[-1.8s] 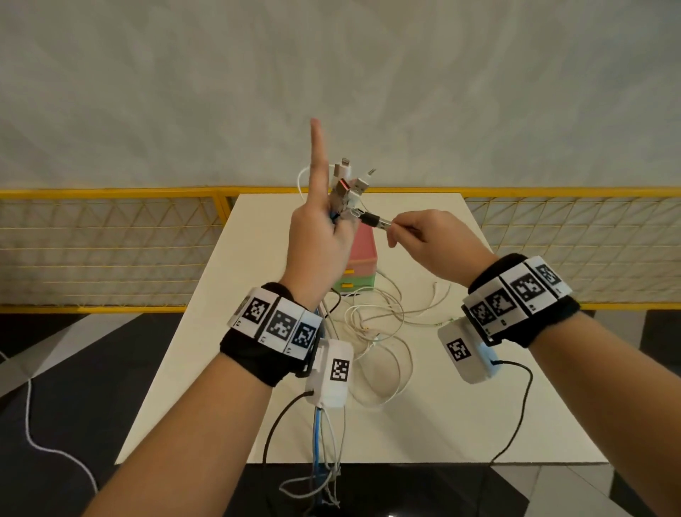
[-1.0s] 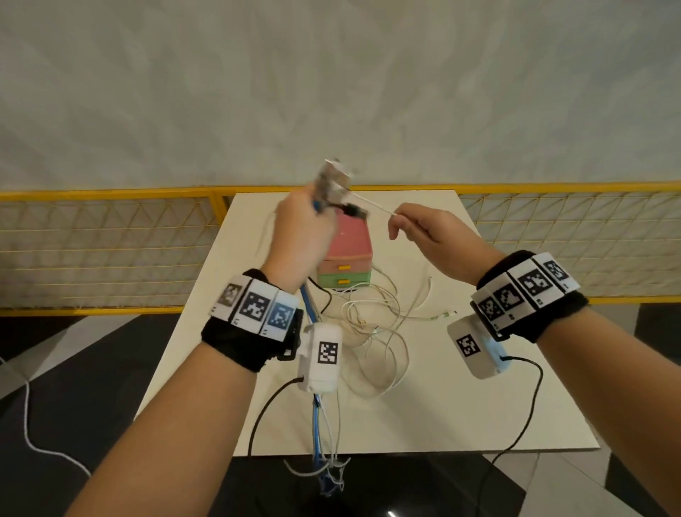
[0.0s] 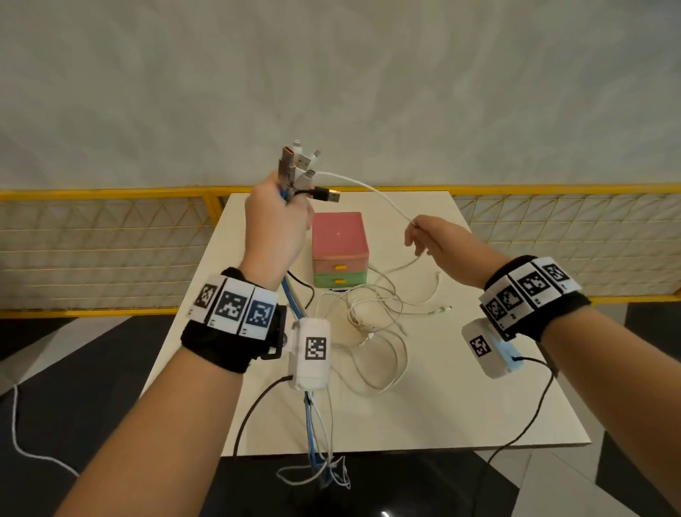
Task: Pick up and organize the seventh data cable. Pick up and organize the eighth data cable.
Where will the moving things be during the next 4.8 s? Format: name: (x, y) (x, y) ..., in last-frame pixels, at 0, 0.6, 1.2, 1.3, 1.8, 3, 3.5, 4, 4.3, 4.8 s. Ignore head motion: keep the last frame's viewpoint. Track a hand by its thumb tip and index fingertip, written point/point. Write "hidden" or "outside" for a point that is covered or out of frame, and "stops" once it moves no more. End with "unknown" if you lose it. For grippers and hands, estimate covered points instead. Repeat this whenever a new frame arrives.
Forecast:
bundle of data cables: (295, 183) (319, 204) (376, 272) (381, 292) (392, 296) (294, 288) (281, 310) (289, 311) (314, 316) (307, 278)
white data cable: (388, 200) (416, 387) hidden hidden hidden hidden hidden hidden hidden hidden
white data cable with green tip: (377, 304) (377, 304) (377, 304) (377, 304) (377, 304) (377, 304) (377, 304) (345, 299) (347, 304) (357, 283)
left hand: (297, 192)/(314, 189) (342, 188)/(343, 241) (405, 235)/(405, 216) (404, 220)/(394, 236) (422, 219)/(408, 200) (313, 196)/(298, 225) (315, 231)/(298, 254) (311, 228)/(308, 258) (351, 241)/(343, 263) (294, 172)/(305, 202)
right hand: (419, 229)/(409, 244) (385, 314)/(397, 331) (367, 281)/(366, 296) (367, 271)/(370, 289) (373, 250)/(366, 276) (349, 366)/(337, 360) (359, 350)/(354, 349) (344, 295)/(350, 284) (343, 278)/(351, 267) (373, 295)/(379, 317)

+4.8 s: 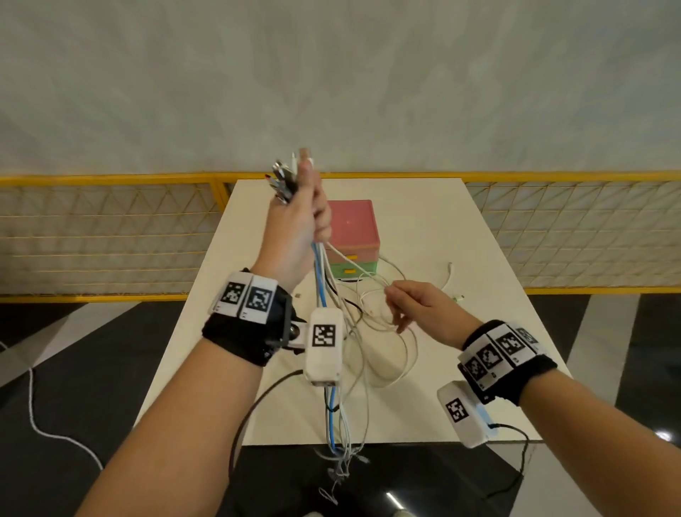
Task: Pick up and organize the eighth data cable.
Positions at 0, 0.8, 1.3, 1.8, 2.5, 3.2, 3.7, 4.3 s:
bundle of data cables: (321, 272) (305, 285) (328, 288) (338, 293) (323, 303) (347, 303) (408, 365) (412, 360)
white data cable with green tip: (372, 277) (408, 225) (411, 217) (421, 240) (423, 192) (422, 358) hidden hidden
left hand: (308, 159)/(320, 191) (326, 170)/(334, 189) (370, 201)/(378, 207) (406, 208)/(404, 216) (346, 216)/(367, 196) (399, 178)/(403, 250) (452, 271)/(445, 208) (413, 237)/(443, 233)
right hand: (387, 288)/(393, 311) (430, 240)/(431, 262) (421, 227)/(418, 245) (410, 210)/(414, 234) (441, 203)/(430, 211) (437, 299)/(462, 330) (376, 291)/(393, 316) (367, 288)/(412, 311)

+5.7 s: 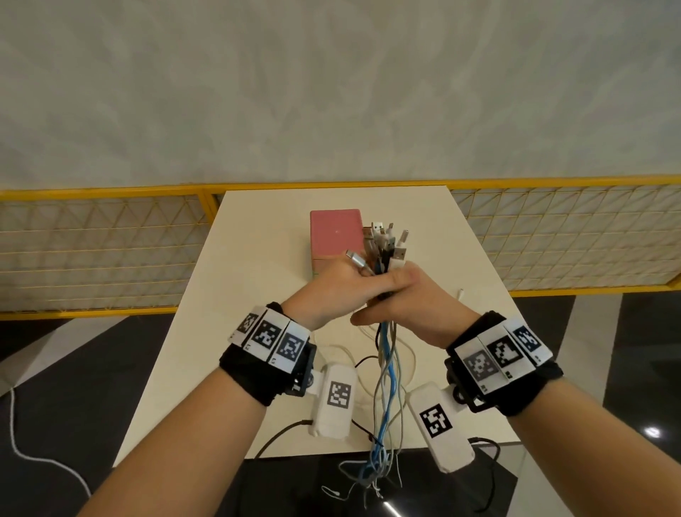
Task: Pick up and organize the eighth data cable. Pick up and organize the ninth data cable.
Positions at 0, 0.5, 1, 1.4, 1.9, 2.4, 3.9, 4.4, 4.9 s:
bundle of data cables: (385, 336) (361, 294) (295, 304) (304, 314) (300, 317) (316, 316) (303, 308) (293, 300) (294, 313)
white data cable: (407, 363) (407, 363) (407, 363) (407, 363) (352, 299) (380, 300) (392, 211) (415, 201) (428, 322)
left hand: (417, 272)/(394, 281) (345, 197)/(354, 237) (321, 220)/(299, 240) (326, 237)/(308, 255) (323, 237)/(313, 262) (353, 237)/(348, 269) (327, 186)/(324, 201) (300, 161)/(304, 187) (320, 192)/(323, 205)
right hand: (356, 318)/(350, 288) (344, 346)/(372, 329) (387, 348)/(383, 336) (349, 316)/(343, 306) (352, 303)/(345, 298) (364, 240)/(373, 222) (412, 214)/(406, 228) (448, 211)/(436, 225) (414, 322)/(406, 338)

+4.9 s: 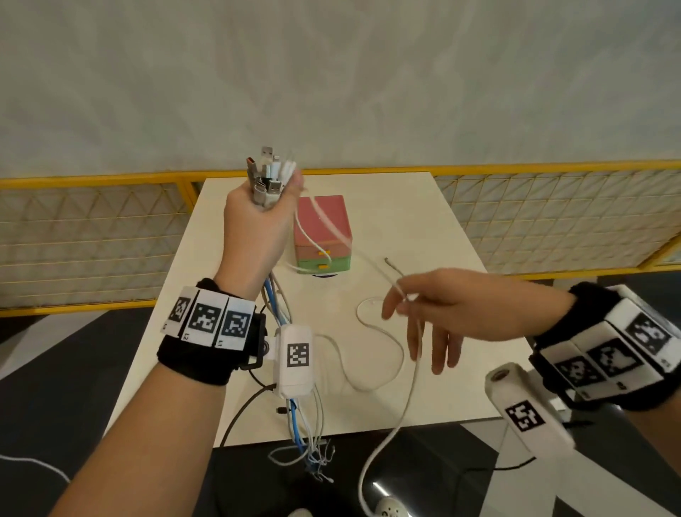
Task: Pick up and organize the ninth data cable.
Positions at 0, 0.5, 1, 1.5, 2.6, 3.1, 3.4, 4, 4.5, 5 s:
bundle of data cables: (275, 296) (311, 300) (328, 294) (295, 295) (304, 309) (337, 302) (334, 296) (324, 326) stops
white data cable: (402, 293) (367, 463) hidden hidden hidden hidden hidden hidden hidden hidden
off-white data cable: (388, 336) (388, 336) (388, 336) (388, 336) (342, 282) (371, 323) (393, 333) (449, 362) (458, 351) (467, 335)
left hand: (298, 173)/(301, 186) (353, 190)/(342, 235) (365, 185)/(383, 221) (317, 197)/(311, 230) (310, 221)/(326, 245) (338, 206)/(367, 222) (330, 193)/(348, 211) (412, 264)/(405, 277) (397, 217)/(401, 214) (402, 219)/(391, 241)
right hand: (394, 301)/(387, 318) (376, 278)/(374, 281) (324, 310)/(323, 322) (396, 294)/(393, 287) (369, 274)/(367, 277) (354, 278)/(354, 285) (367, 280)/(360, 304) (411, 256)/(407, 271) (413, 240)/(404, 255) (415, 231)/(404, 249)

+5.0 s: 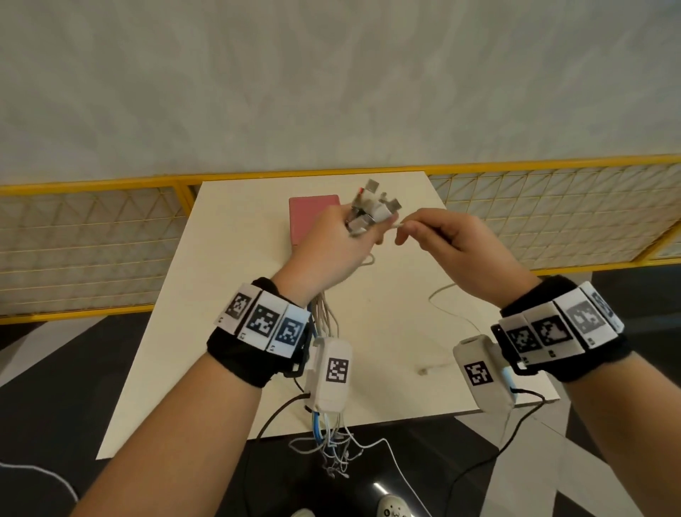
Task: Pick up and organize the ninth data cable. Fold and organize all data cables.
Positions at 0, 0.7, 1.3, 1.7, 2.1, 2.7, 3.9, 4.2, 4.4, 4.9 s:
bundle of data cables: (321, 314) (297, 307) (354, 315) (384, 333) (394, 331) (397, 327) (398, 310) (358, 254) (358, 263) (368, 292)
off-white data cable: (436, 293) (389, 272) hidden hidden hidden hidden hidden hidden hidden hidden
left hand: (393, 213)/(383, 234) (335, 186)/(335, 186) (426, 225)/(418, 252) (421, 234)/(405, 216) (419, 214)/(431, 231) (431, 240)/(405, 250) (389, 234)/(367, 240) (294, 158)/(300, 157) (287, 180)/(291, 200) (377, 200)/(336, 236)
right hand: (405, 224)/(396, 241) (395, 322)/(393, 330) (349, 288)/(339, 264) (356, 268)/(376, 283) (360, 270)/(392, 284) (372, 267)/(380, 285) (351, 276)/(359, 271) (368, 299)/(393, 289) (362, 302)/(402, 299) (333, 263)/(331, 243)

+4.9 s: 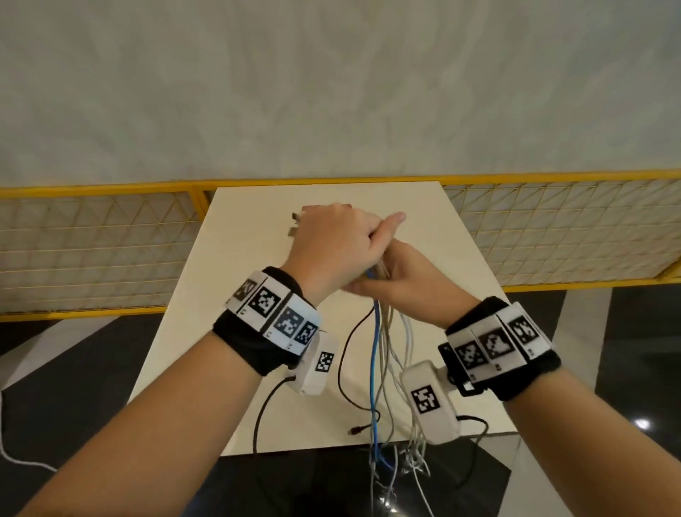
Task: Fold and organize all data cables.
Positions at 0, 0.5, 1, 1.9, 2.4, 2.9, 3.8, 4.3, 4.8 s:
bundle of data cables: (383, 309) (343, 269) (363, 286) (390, 285) (384, 280) (375, 270) (356, 269) (377, 265) (367, 227)
left hand: (395, 214)/(352, 251) (304, 183)/(278, 232) (372, 235)/(372, 239) (381, 229)/(377, 233) (349, 220)/(350, 222) (331, 206)/(332, 208) (323, 231)/(327, 248) (411, 289)/(398, 227) (345, 211)/(339, 216)
right hand: (348, 278)/(346, 257) (358, 289)/(364, 308) (357, 285)/(363, 309) (383, 289)/(392, 311) (385, 327)/(386, 299) (389, 301)/(375, 256) (373, 280)/(366, 291) (364, 263)/(373, 255) (397, 280)/(402, 296)

